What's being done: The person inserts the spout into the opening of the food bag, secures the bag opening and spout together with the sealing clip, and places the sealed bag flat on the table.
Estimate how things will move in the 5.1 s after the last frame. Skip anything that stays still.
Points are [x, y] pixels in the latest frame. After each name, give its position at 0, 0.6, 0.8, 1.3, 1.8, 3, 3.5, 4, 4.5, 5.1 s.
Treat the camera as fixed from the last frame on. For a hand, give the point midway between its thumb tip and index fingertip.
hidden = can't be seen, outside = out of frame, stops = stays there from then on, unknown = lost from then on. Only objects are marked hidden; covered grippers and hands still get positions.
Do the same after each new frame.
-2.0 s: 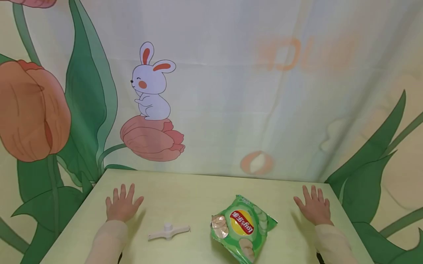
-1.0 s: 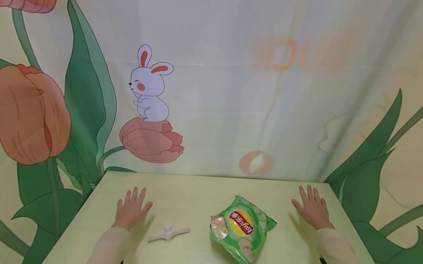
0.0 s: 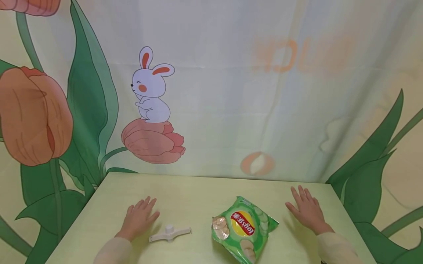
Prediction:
white capped spout: [170, 230] [170, 230] [170, 230] [170, 230] [170, 230] [170, 227] [168, 226] [168, 221] [171, 216] [177, 213]
white sealing clip: [171, 235] [171, 235] [171, 235] [171, 235] [171, 235] [171, 235] [169, 234] [171, 227] [175, 221] [181, 219]
left hand: [159, 197] [164, 203] [166, 205] [171, 210] [173, 214] [173, 217] [171, 216] [172, 212] [175, 208] [181, 204]
right hand: [276, 188] [269, 190] [267, 190] unknown

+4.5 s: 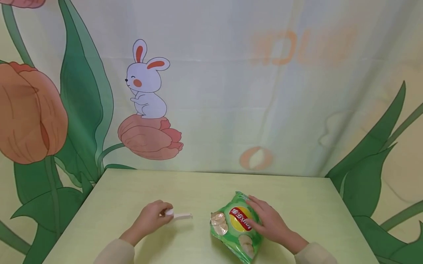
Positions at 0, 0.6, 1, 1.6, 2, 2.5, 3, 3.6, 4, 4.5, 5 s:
white capped spout: [169, 213] [175, 209] [181, 209] [188, 209] [190, 209] [187, 212] [182, 215] [176, 216] [174, 218] [171, 222] [169, 226]
white sealing clip: [173, 218] [179, 215] [184, 215] [191, 216] [194, 217] [192, 219] [186, 222] [180, 223] [177, 225] [175, 228] [173, 232]
left hand: [173, 205] [179, 201] [183, 200] [190, 201] [192, 201] [189, 204] [185, 206] [179, 206] [177, 209] [175, 211] [173, 214]
right hand: [237, 202] [232, 203] [228, 205] [220, 207] [214, 208] [206, 210] [199, 214] [194, 214] [193, 215] [191, 217] [189, 220]

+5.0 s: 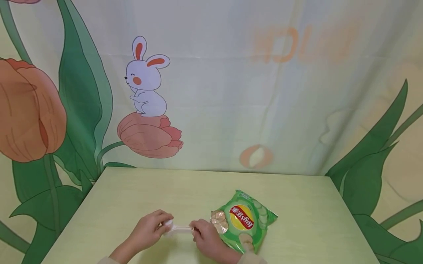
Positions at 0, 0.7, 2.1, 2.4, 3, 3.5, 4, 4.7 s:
white capped spout: [169, 224] [167, 233] [171, 244] [171, 245] [171, 244] [170, 245] [170, 247] [173, 244]
white sealing clip: [172, 231] [171, 238] [174, 251] [174, 251] [174, 251] [173, 253] stops
left hand: [173, 213] [171, 221] [175, 232] [175, 231] [175, 230] [174, 232] [174, 234] [177, 232]
right hand: [189, 219] [187, 225] [189, 235] stops

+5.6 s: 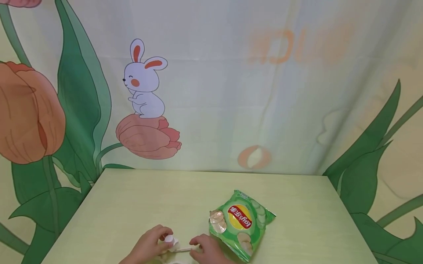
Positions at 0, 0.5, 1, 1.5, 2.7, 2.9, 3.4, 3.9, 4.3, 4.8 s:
green Lay's chip bag: [241, 224] [241, 224] [241, 224] [241, 223] [251, 211] [252, 210] stops
white capped spout: [171, 241] [170, 239] [171, 238] [172, 238] [172, 237] [172, 237] [173, 235] [174, 232] [178, 228] [184, 219]
left hand: [174, 227] [173, 226] [173, 225] [174, 225] [175, 224] [175, 224] [175, 223] [176, 220] [180, 217] [184, 208]
right hand: [187, 235] [190, 230] [199, 221] [208, 216] [228, 201] [233, 201] [242, 194] [241, 189] [238, 187] [235, 183]

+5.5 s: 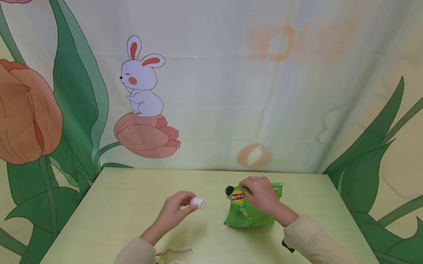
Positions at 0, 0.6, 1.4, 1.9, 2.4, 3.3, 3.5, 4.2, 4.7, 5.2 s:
white capped spout: [198, 203] [206, 198] [214, 192] [220, 191] [223, 191] stops
left hand: [194, 194] [201, 190] [208, 184] [213, 183] [217, 184] [220, 183] stops

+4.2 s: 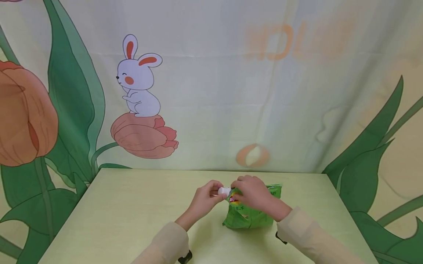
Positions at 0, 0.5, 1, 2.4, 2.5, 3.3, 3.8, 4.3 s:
left hand: [220, 185] [220, 186] [219, 186] [213, 188] [210, 190] [203, 190] [215, 184] [218, 184]

